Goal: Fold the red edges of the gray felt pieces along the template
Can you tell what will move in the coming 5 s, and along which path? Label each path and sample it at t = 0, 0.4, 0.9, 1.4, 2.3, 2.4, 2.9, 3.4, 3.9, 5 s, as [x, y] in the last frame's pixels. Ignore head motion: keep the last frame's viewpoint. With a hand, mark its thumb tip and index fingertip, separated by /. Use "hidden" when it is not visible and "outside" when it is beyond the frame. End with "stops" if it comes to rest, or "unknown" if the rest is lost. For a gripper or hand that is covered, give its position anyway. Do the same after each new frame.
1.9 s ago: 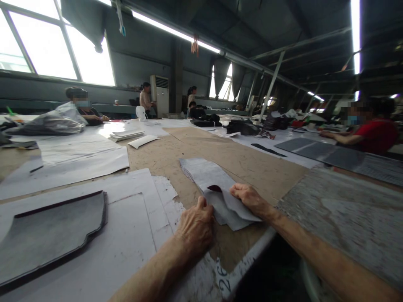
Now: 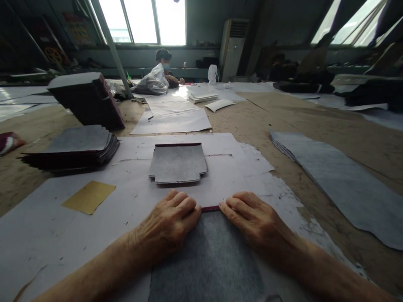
gray felt piece with red edge: [207, 258] [203, 260] [193, 263] [183, 258] [184, 259] [182, 260] [176, 255] [184, 262] [197, 264] [205, 221]
left hand: [193, 214]/[204, 211] [191, 215]/[203, 213] [161, 216]/[180, 213] [152, 221]/[168, 218] [149, 222]/[165, 221] [150, 223]/[166, 220] [150, 262]/[163, 253] [151, 267]/[165, 250] [152, 249]/[163, 234] unknown
right hand: [231, 215]/[220, 207] [231, 221]/[217, 214] [226, 225]/[199, 209] [228, 227]/[182, 209] [227, 204]/[219, 203] [204, 208]/[195, 208] [182, 218]/[162, 213] [178, 220]/[156, 218] [190, 238]/[180, 214] [227, 202]/[238, 212]

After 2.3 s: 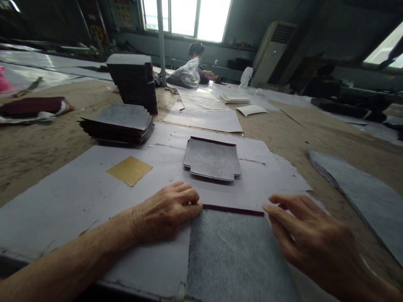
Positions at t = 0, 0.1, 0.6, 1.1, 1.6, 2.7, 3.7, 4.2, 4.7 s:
gray felt piece with red edge: [236, 254] [235, 255] [227, 249] [230, 256] [234, 261] [266, 225] [213, 162] [219, 161] [219, 161]
left hand: [187, 209]/[202, 212] [188, 210]/[202, 212] [193, 247]/[204, 242] [192, 252]/[204, 240] [194, 235]/[203, 224] unknown
right hand: [273, 214]/[259, 210] [250, 211]/[236, 208] [220, 214]/[201, 204] [214, 215]/[192, 207] [225, 236]/[216, 210] [283, 211]/[293, 224] [228, 145]/[230, 142] [362, 219]/[355, 214] outside

